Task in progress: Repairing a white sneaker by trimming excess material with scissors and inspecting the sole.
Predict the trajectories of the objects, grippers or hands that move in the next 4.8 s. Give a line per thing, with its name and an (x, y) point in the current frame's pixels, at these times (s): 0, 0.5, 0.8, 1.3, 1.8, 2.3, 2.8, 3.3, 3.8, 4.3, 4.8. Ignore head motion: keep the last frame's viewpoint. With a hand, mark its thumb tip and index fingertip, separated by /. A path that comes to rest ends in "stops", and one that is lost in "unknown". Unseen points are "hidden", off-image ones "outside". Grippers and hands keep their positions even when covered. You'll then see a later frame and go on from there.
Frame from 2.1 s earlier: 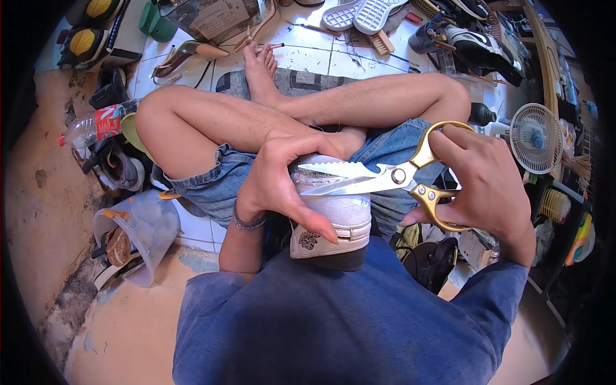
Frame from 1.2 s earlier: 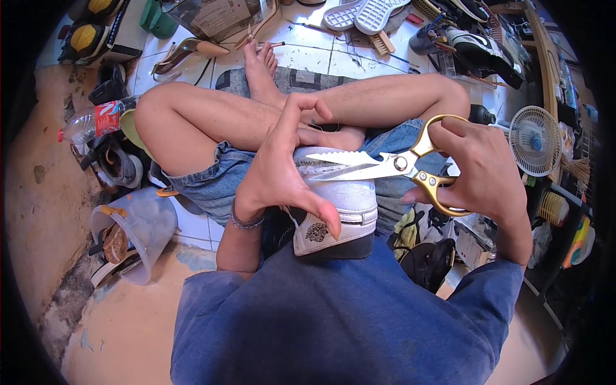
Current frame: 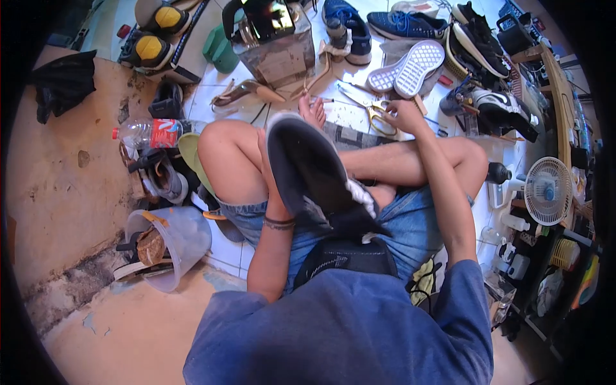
white and black high-top sneaker: (318, 183) (333, 206) (332, 172) (355, 180) (341, 174) (330, 180) (341, 189) (337, 189) (338, 185) (348, 182) (368, 179)
left hand: (261, 138)/(298, 118) (279, 161)/(292, 150) (273, 162)/(289, 138) (313, 155)/(322, 130) (296, 143)/(307, 135) (322, 178)/(314, 142) (317, 178)/(322, 148) (312, 184)/(324, 143) (309, 177)/(323, 141) (339, 177)/(346, 143) (357, 168)/(362, 141)
right hand: (382, 116)/(387, 111) (391, 123)/(391, 121) (369, 200)/(359, 182) (343, 195)/(341, 168) (350, 189)/(351, 196) (339, 198)/(343, 189) (374, 223)/(374, 214) (345, 219)/(349, 182) (342, 220)/(342, 201) (351, 191)/(341, 170) (358, 173)/(354, 161)

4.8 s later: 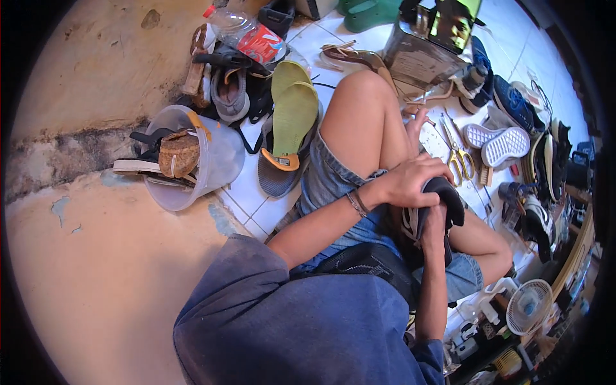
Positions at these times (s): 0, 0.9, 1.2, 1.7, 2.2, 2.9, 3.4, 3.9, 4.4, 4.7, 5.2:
white and black high-top sneaker: (428, 212) (431, 211) (439, 200) (460, 244) (457, 266) (447, 274) (428, 261) (412, 253) (393, 249) stops
left hand: (435, 201)/(448, 182) (439, 203)/(447, 181) (434, 189)/(451, 166) (440, 242)/(469, 192) (453, 266)/(469, 220) (439, 264)/(449, 237) (416, 215)/(426, 215) (395, 219)/(410, 212) (365, 215)/(375, 205) (371, 213)/(385, 199) (366, 205)/(380, 195)
right hand: (420, 200)/(419, 187) (442, 211)/(429, 202) (446, 225)/(435, 191) (440, 293)/(448, 236) (429, 313)/(443, 252) (415, 323)/(425, 314) (400, 310)/(406, 292) (393, 297)/(400, 287) (373, 299)/(378, 280) (377, 299)/(382, 280) (376, 294)/(382, 275)

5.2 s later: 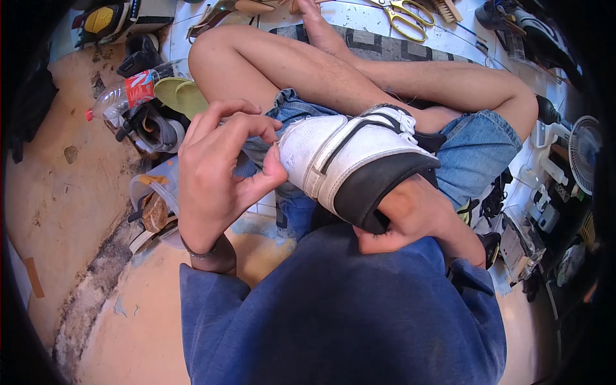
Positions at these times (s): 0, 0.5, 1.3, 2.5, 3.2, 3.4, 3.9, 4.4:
white and black high-top sneaker: (357, 165) (353, 167) (354, 168) (402, 169) (439, 192) (452, 198) (483, 164) (475, 148)
left hand: (271, 153)/(266, 136) (268, 163)/(267, 138) (267, 167)/(263, 151) (334, 104)/(394, 103) (318, 170)/(439, 119) (376, 204)/(466, 144) (380, 171)/(455, 83) (365, 264)/(429, 117)
right hand: (362, 235)/(359, 209) (360, 232)/(349, 214) (362, 238)/(349, 211) (285, 29)/outside (441, 212)/(415, 127) (435, 216)/(412, 142) (442, 201)/(427, 134) (418, 194)/(396, 144)

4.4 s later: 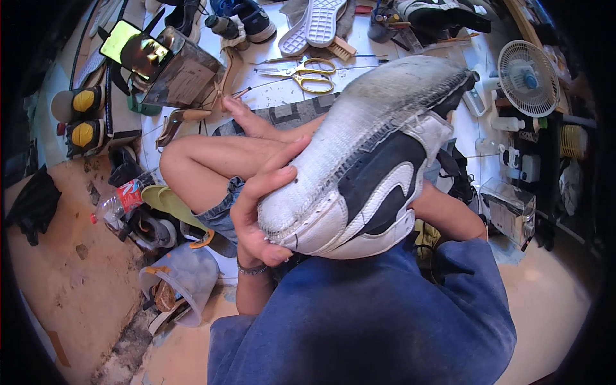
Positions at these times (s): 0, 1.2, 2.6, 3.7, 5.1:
white and black high-top sneaker: (361, 164) (321, 159) (260, 166) (271, 149) (281, 153)
gold-handled scissors: (295, 72) (295, 72) (295, 72) (310, 77) (315, 166)
left hand: (282, 277)/(286, 169) (284, 144)/(243, 113) (244, 152)/(213, 136) (244, 128)/(238, 115) (262, 126)/(258, 111)
right hand: (347, 220)/(312, 191) (358, 166)/(341, 147) (286, 165)/(279, 165) (330, 83)/(335, 72) (355, 159)/(372, 195)

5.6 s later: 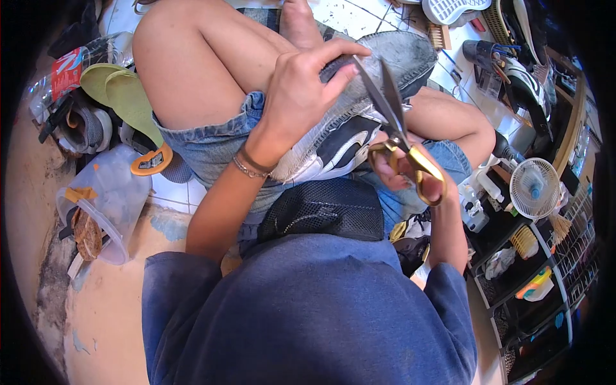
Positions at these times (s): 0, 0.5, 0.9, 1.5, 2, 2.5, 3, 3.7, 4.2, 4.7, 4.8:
gold-handled scissors: (399, 141) (392, 171) (391, 167) (373, 160) (490, 164) (397, 177) (400, 177) (393, 166) (404, 175) (384, 166) (379, 165)
left hand: (349, 64)/(353, 49) (353, 61)/(354, 47) (354, 63)/(353, 47) (356, 65)/(355, 50) (368, 81)/(367, 67) (369, 79)/(368, 65) (367, 77)/(365, 65) (368, 79)/(367, 67) (368, 78)/(368, 66) (364, 78)/(363, 64) (364, 79)/(362, 64)
right hand: (435, 169)/(384, 169) (425, 201)/(399, 206) (429, 188)/(394, 197) (390, 207)/(386, 180) (488, 219)/(436, 183) (416, 203)/(403, 207) (417, 204)/(401, 201) (416, 190)/(397, 202) (437, 197)/(410, 206) (407, 195)/(387, 197) (394, 197)/(383, 194)

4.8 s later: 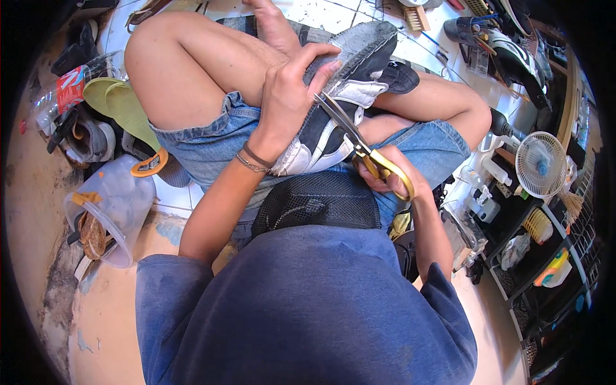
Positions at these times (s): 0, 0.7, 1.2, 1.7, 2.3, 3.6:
white and black high-top sneaker: (335, 104) (339, 105) (340, 104) (343, 103) (343, 106) (349, 114)
gold-handled scissors: (362, 147) (404, 165) (386, 152) (372, 148) (484, 152) (503, 155)
left hand: (337, 66)/(334, 52) (340, 67)/(337, 55) (338, 66)/(338, 52) (338, 67)/(325, 42) (341, 71)/(328, 49) (353, 85)/(346, 63)
right hand: (383, 179)/(377, 182) (430, 197)/(410, 192) (417, 176)/(404, 190) (396, 180)/(384, 182) (499, 201)/(462, 165) (477, 160)/(439, 160)

